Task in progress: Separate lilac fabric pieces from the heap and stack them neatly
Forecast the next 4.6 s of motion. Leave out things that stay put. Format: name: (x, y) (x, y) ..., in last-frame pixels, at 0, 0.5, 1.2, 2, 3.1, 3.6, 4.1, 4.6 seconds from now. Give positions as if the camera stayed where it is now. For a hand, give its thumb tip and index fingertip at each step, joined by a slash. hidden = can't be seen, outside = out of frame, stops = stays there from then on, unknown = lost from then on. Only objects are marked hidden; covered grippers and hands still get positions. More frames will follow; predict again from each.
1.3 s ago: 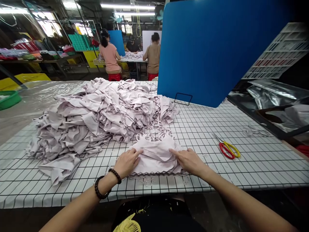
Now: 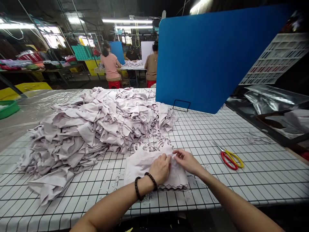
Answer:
left hand: (170, 164)/(171, 160) (170, 161)/(172, 155) (171, 162)/(172, 155) (171, 162)/(172, 156) (166, 150)/(170, 156) (168, 160)/(164, 155) (168, 160)/(164, 159) (168, 159)/(163, 160)
right hand: (176, 156)/(173, 153) (167, 145)/(169, 145) (163, 138)/(165, 139) (165, 120)/(164, 118) (164, 146)/(164, 149) (169, 154)/(168, 155) (169, 155)/(168, 158) (166, 156)/(164, 158)

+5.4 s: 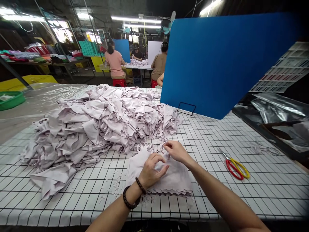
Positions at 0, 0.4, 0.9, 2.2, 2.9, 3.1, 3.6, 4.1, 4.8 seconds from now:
left hand: (168, 166)/(166, 163) (156, 157)/(158, 156) (148, 151)/(152, 149) (150, 154)/(149, 149) (148, 165)/(147, 163) (149, 164)/(148, 163) (150, 164)/(145, 165) (147, 165)/(145, 154) (138, 134)/(137, 127)
right hand: (165, 147)/(164, 149) (149, 143)/(153, 146) (155, 130)/(155, 131) (149, 153)/(152, 156) (152, 160)/(150, 162) (152, 160)/(149, 162) (149, 161)/(147, 163) (153, 140)/(152, 138) (157, 103)/(157, 103)

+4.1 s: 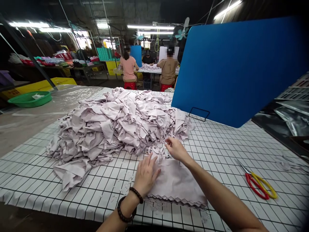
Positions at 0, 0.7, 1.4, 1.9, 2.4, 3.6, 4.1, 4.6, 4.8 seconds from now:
lilac scalloped fabric piece: hidden (164, 118) (173, 134) (173, 135) (171, 132) (175, 129) (176, 128) (173, 130) (173, 131)
left hand: (160, 169)/(158, 157) (152, 137)/(151, 130) (162, 130)/(162, 135) (160, 131)/(156, 127) (158, 129)/(158, 126) (162, 137)/(160, 137) (162, 116)/(160, 114) (157, 115)/(157, 114) (155, 117)/(156, 115)
right hand: (165, 144)/(164, 142) (172, 107)/(172, 107) (176, 116)/(176, 118) (176, 116)/(175, 118) unknown

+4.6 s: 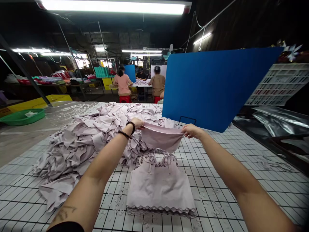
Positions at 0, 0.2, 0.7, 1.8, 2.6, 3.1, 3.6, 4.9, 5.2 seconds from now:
lilac scalloped fabric piece: (162, 139) (161, 140) (160, 171) (158, 184) (158, 184) (161, 185) (162, 184) (161, 187) (162, 187)
left hand: (146, 126)/(146, 124) (145, 127)/(145, 125) (135, 170)/(138, 170) (179, 183)/(184, 180) (177, 176)/(181, 169) (169, 158)/(170, 159) (166, 157)/(168, 159) (172, 178)/(170, 175) (173, 176)/(169, 177)
right hand: (182, 134)/(182, 131) (183, 136)/(182, 132) (192, 172)/(187, 172) (169, 155)/(166, 153) (169, 135)/(167, 136) (167, 152)/(163, 153) (169, 159)/(169, 159) (173, 174)/(174, 175) (173, 174)/(174, 176)

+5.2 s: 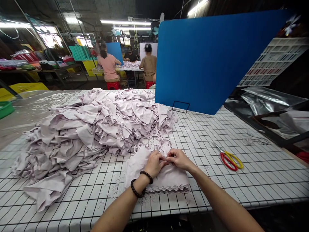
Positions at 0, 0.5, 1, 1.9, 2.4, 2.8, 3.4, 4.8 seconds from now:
left hand: (168, 161)/(165, 162) (169, 161)/(165, 162) (168, 162)/(165, 162) (169, 161)/(164, 163) (153, 157)/(155, 158) (151, 158)/(153, 157) (141, 148)/(149, 147) (147, 162)/(145, 159)
right hand: (168, 159)/(169, 160) (168, 158)/(169, 159) (169, 159)/(170, 159) (166, 160)/(168, 161) (154, 143)/(151, 142) (148, 138)/(146, 138) (148, 134)/(142, 127) (149, 155)/(151, 153)

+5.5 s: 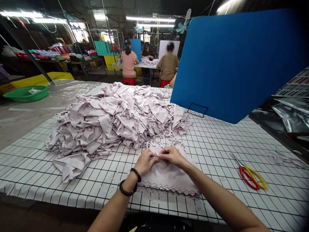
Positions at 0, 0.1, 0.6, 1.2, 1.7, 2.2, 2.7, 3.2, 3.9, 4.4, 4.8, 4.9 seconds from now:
left hand: (159, 159)/(157, 159) (159, 159)/(157, 159) (158, 159)/(156, 160) (158, 159)/(156, 160) (158, 159)/(156, 159) (158, 158)/(156, 159) (159, 159)/(155, 160) (158, 159)/(154, 161) (157, 157)/(155, 159) (163, 167)/(158, 150) (152, 152)/(150, 141) (151, 145)/(150, 138)
right hand: (159, 156)/(160, 157) (159, 156)/(160, 157) (159, 156)/(161, 158) (159, 156)/(161, 157) (159, 156)/(161, 158) (159, 156)/(160, 158) (159, 157)/(160, 159) (157, 155)/(157, 158) (163, 159)/(164, 160) (162, 130)/(161, 129) unknown

